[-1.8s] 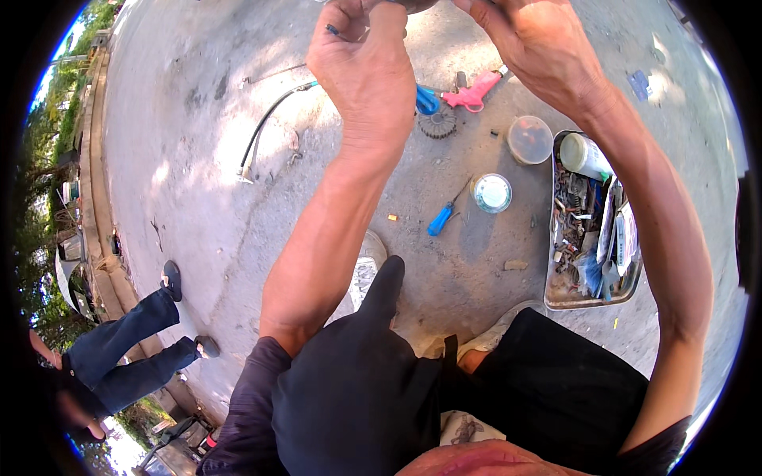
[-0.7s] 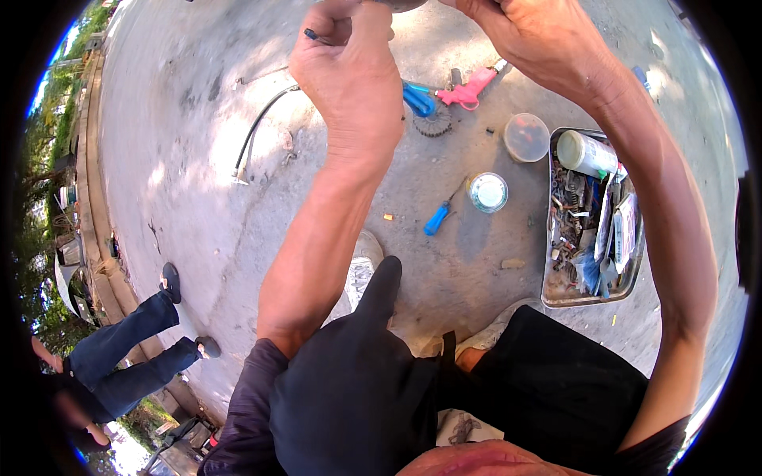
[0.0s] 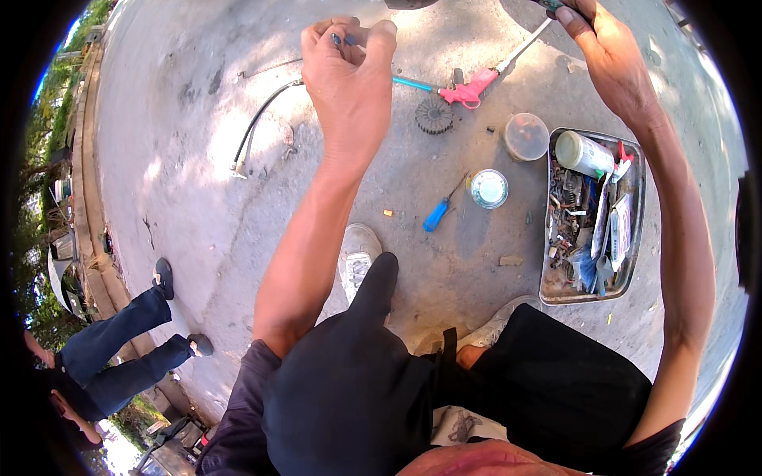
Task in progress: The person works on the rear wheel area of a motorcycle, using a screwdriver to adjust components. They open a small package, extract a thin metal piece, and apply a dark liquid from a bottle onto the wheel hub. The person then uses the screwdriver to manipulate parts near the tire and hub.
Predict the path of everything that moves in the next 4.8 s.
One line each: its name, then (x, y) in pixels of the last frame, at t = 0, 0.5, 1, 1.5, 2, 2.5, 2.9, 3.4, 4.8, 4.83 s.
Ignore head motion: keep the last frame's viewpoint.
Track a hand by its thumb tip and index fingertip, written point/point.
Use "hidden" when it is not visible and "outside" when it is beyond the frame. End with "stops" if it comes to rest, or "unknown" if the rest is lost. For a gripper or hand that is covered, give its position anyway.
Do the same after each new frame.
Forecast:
left hand: (390, 26)/(370, 30) outside outside outside outside outside outside stops
right hand: (560, 12)/(558, 9) outside outside outside outside outside outside outside outside outside

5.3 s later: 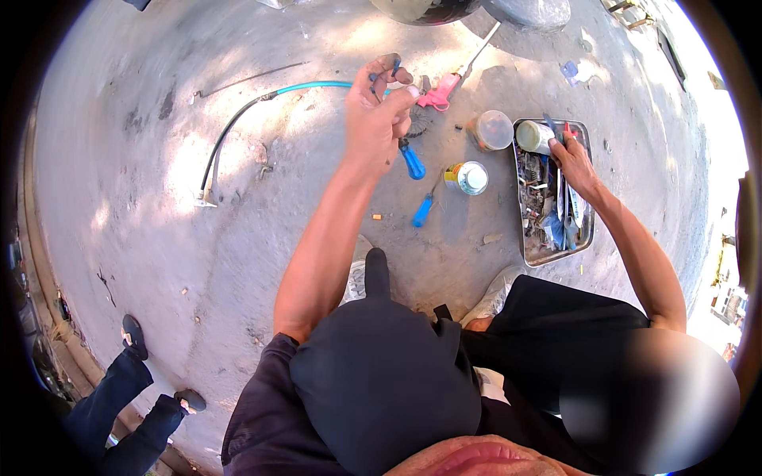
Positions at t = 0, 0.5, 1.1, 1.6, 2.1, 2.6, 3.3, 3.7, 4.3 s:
long blue-handled screwdriver: (404, 145) (427, 173) (456, 189) (486, 164) (531, 169) (538, 161) (528, 159) (520, 158) (512, 160)
yellow-labelled metal can: (467, 177) (467, 177) (467, 177) (467, 177) (439, 170) (384, 129) (356, 121) stops
white cap with applicator brush: (476, 180) (476, 180) (476, 180) (476, 180) (476, 180) (476, 180) (476, 180) (476, 180) (274, 95)
small dark screws: (376, 76) (406, 108) (436, 122) (421, 93) hidden hidden hidden (268, 150) (240, 122)
left hand: (413, 91)/(399, 61) (381, 91)/(416, 106) (411, 105)/(446, 122) (406, 78)/(439, 89) (418, 191)/(423, 155) (365, 140)/(375, 99) (310, 131)/(302, 122) (286, 156)/(273, 140) (272, 119)/(243, 115)
right hand: (551, 138)/(556, 149) (546, 181)/(552, 185) (521, 199)/(527, 169) (490, 176)/(476, 179) (532, 177)/(523, 180) (535, 168)/(525, 171) (526, 167)/(521, 171) (516, 167)/(512, 170) (508, 173)/(510, 175)

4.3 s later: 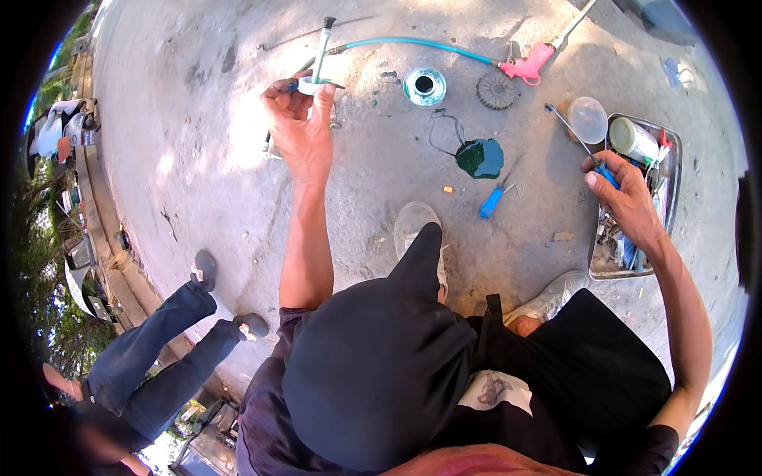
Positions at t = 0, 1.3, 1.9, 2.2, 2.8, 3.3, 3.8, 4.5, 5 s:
long blue-handled screwdriver: (594, 161) (592, 163) (589, 159) (588, 161) (610, 159) (630, 216) (619, 253) (644, 189) (597, 83)
yellow-labelled metal can: (425, 88) (431, 93) (356, 18) outside outside stops
white cap with applicator brush: (319, 64) hidden hidden hidden outside stops
left hand: (326, 84)/(295, 80) (444, 120)/(438, 60) (381, 28)/outside (401, 7)/outside (386, 67)/(401, 52) (457, 107)/(475, 111) (481, 215)/(487, 214) (486, 52)/(460, 25) outside
right hand: (587, 176)/(589, 176) (585, 180)/(584, 174) (587, 178)/(587, 174) (585, 181)/(586, 178) (609, 175)/(612, 169) (627, 235)/(630, 228) (616, 270)/(616, 264) (645, 204)/(640, 180) (602, 111)/(588, 67)

